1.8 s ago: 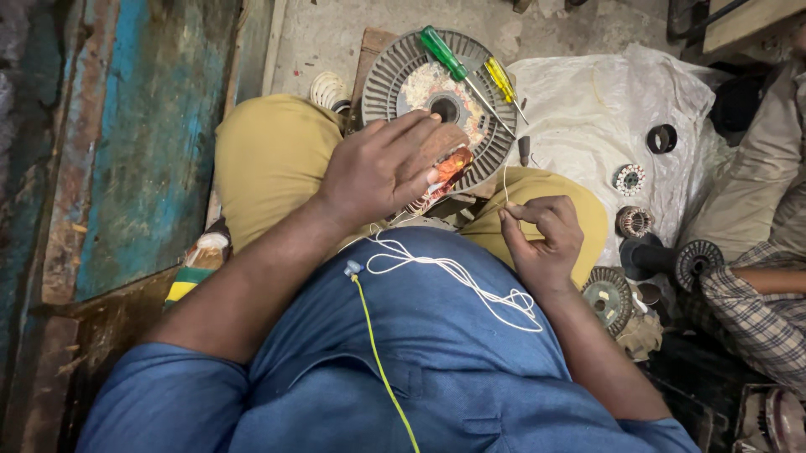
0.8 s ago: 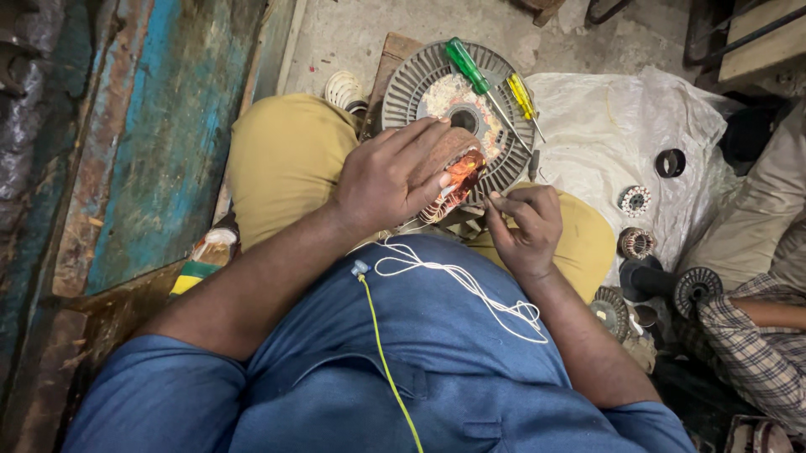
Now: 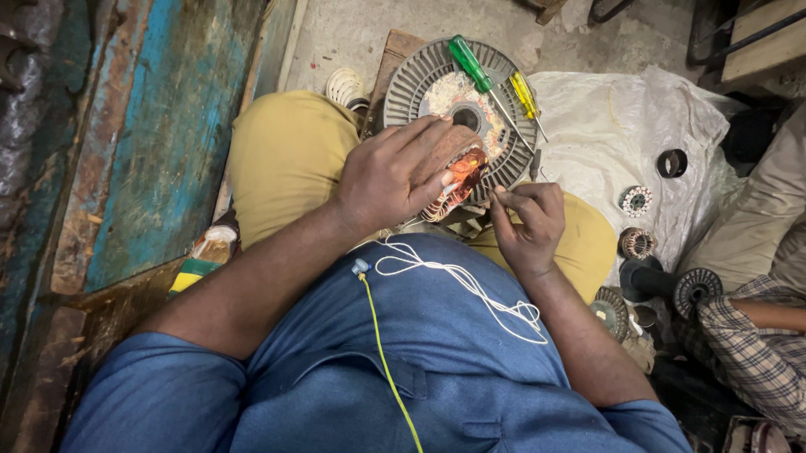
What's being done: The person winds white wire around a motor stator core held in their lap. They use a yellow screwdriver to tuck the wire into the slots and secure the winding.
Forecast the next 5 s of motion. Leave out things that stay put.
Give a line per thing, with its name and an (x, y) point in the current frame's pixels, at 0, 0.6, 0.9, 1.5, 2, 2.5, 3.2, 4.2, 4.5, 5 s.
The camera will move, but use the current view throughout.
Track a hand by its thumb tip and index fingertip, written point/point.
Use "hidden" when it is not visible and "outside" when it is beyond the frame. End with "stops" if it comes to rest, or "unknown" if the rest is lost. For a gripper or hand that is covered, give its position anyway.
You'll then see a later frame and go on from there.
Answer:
copper-wound motor stator: (452, 170) (450, 172) (456, 172) (460, 163) (451, 126) (435, 111) (453, 113) (450, 119) stops
long white winding wire: (455, 272) (456, 273) (454, 272) (454, 273) (458, 273) (454, 267) (452, 280) (453, 281) (469, 302) (456, 282)
left hand: (446, 178)/(445, 117) (446, 177)/(444, 118) (453, 176)/(453, 117) (484, 124)/(496, 97) (491, 63)/(490, 73) (427, 67)/(434, 28) (455, 148)/(459, 139) (454, 155)/(452, 149) stops
right hand: (495, 196)/(502, 198) (490, 210)/(497, 209) (488, 214)/(480, 200) (477, 213)/(481, 179) (471, 168)/(456, 153) (457, 133)/(449, 115) (486, 210)/(497, 167) (672, 255)/(688, 230) outside (460, 193)/(463, 166)

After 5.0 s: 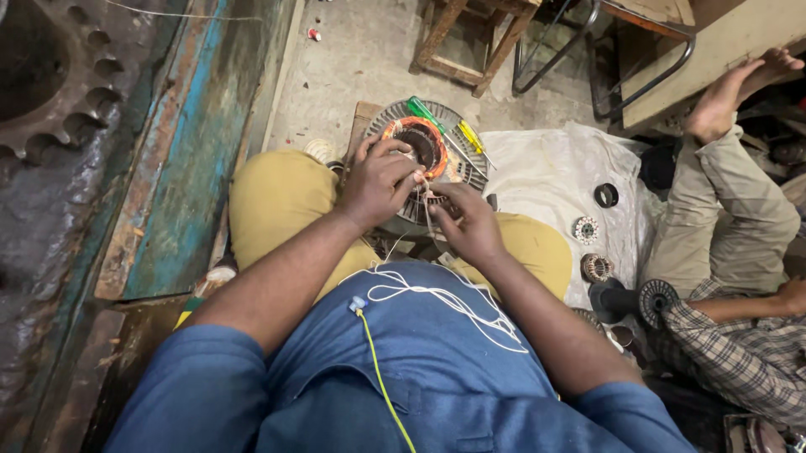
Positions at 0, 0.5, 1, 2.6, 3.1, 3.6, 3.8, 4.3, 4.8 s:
long white winding wire: (441, 293) (438, 287) (435, 292) hidden hidden (444, 203) (444, 203) (427, 213) (424, 208)
left hand: (419, 177)/(419, 173) (422, 161)/(422, 159) (437, 101)/(435, 110) unknown
right hand: (433, 210)/(432, 187) (435, 216)/(434, 206) (491, 275)/(488, 268) unknown

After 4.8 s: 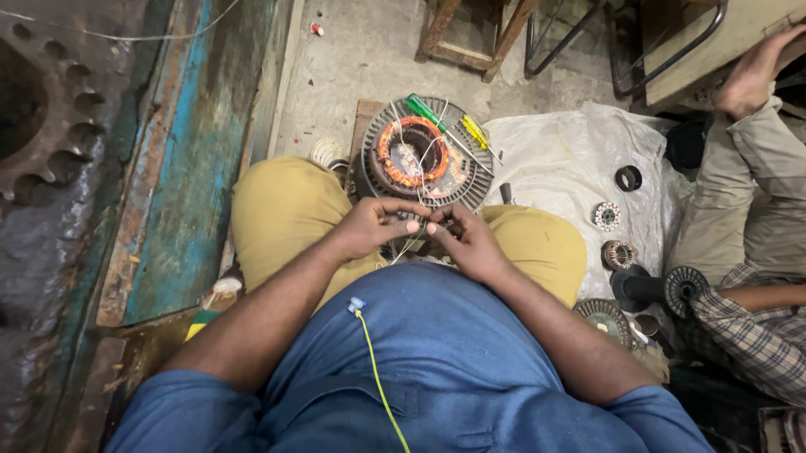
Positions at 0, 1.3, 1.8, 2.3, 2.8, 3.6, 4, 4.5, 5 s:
left hand: (418, 229)/(429, 213) (409, 196)/(419, 170) (410, 193)/(413, 176) (408, 193)/(411, 176) (403, 194)/(415, 174) (404, 192)/(411, 176) (406, 192)/(411, 174) (417, 195)/(416, 174) (421, 187)/(413, 177)
right hand: (432, 228)/(434, 222) (421, 221)/(411, 221) (420, 221)/(413, 223) (421, 227)/(413, 227) (414, 228)/(401, 231) (422, 235)/(415, 238) (424, 234)/(416, 236) (438, 205)/(432, 199) (436, 177)/(432, 160)

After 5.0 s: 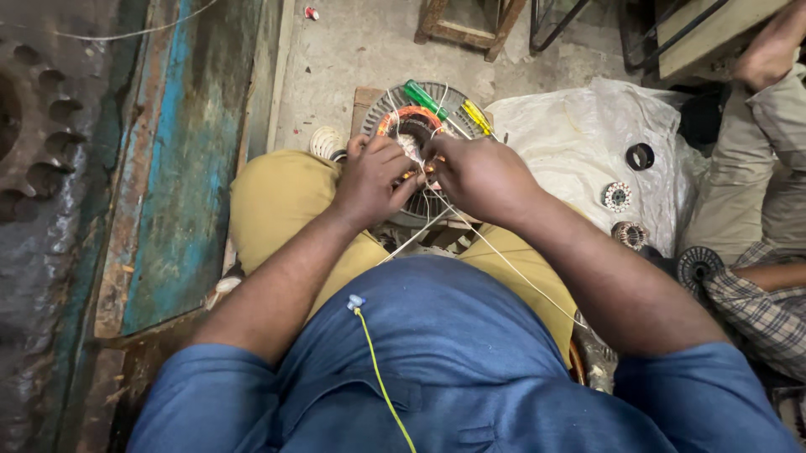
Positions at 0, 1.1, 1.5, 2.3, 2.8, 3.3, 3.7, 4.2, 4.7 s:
long white winding wire: (436, 195) (435, 198) (437, 198) (462, 210) (442, 198) (449, 214) (483, 208) (522, 215) (509, 220)
left hand: (424, 180)/(415, 169) (423, 177)/(415, 168) (425, 179)/(417, 169) (422, 181)/(415, 171) (424, 182)/(419, 167) (424, 179)/(422, 165) (422, 182)/(425, 175) (427, 166)/(426, 150) (400, 111)/(397, 95)
right hand: (439, 170)/(434, 152) (472, 50)/outside (447, 217)/(452, 202) (796, 319)/outside (449, 221)/(452, 189) (470, 241)/(468, 230) (543, 241)/(539, 232) (680, 267)/(680, 267) (651, 279)/(650, 275)

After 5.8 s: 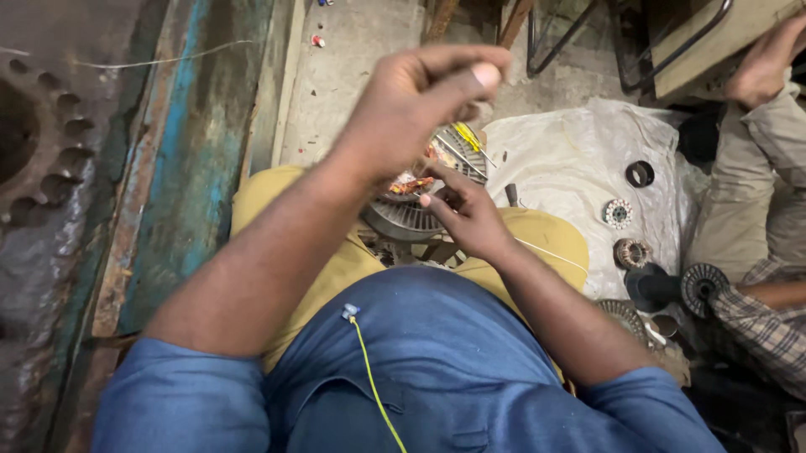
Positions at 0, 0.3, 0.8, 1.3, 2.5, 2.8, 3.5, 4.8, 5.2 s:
copper-wound motor stator: (405, 174) (405, 174) (400, 159) stops
long white winding wire: (524, 243) (521, 241) (434, 197) (433, 172) (442, 183) (442, 165) (424, 155) (442, 219) (574, 227)
left hand: (482, 74)/(498, 58) (474, 53)/(474, 18) (406, 201)/(405, 167) (406, 204)/(408, 172) (410, 204)/(412, 176) (412, 205)/(411, 169) (410, 205)/(416, 185) stops
right hand: (425, 202)/(427, 168) (429, 200)/(422, 193) (435, 184)/(430, 179) (430, 165)/(414, 166) (429, 194)/(420, 193) (429, 172)/(424, 164) (415, 149)/(420, 148) (465, 232)/(462, 224) (756, 238)/(757, 213)

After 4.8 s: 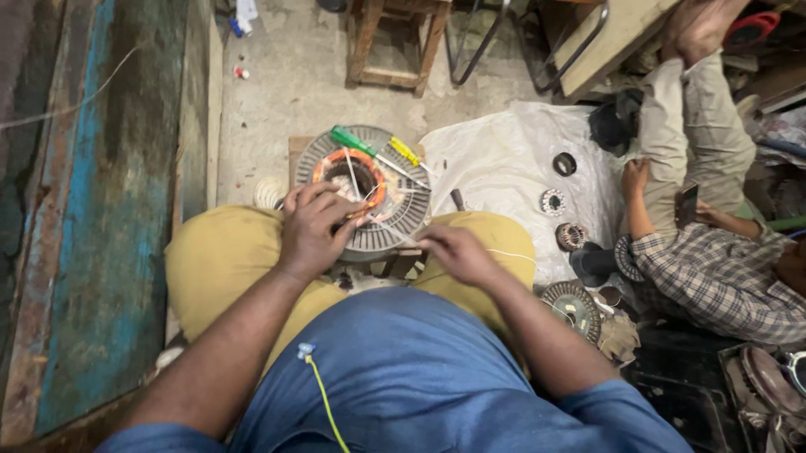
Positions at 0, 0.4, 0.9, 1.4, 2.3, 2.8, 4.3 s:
copper-wound motor stator: (349, 182) (353, 181) (337, 186) (325, 182) (328, 184) (340, 185) (339, 191)
long white winding wire: (397, 233) (519, 221) (400, 222) (351, 230) (365, 231) (381, 235) (440, 241)
left hand: (362, 220)/(363, 207) (360, 223)/(365, 207) (353, 222)/(354, 207) (350, 219)/(351, 203) (363, 229)/(360, 194) (358, 230)/(356, 201) (186, 353)/(170, 322)
right hand: (421, 243)/(418, 236) (667, 209)/(664, 187) (394, 243)/(401, 211) (381, 250)/(374, 239) (398, 251)/(390, 245) (403, 248)/(396, 245) (528, 347)/(532, 330)

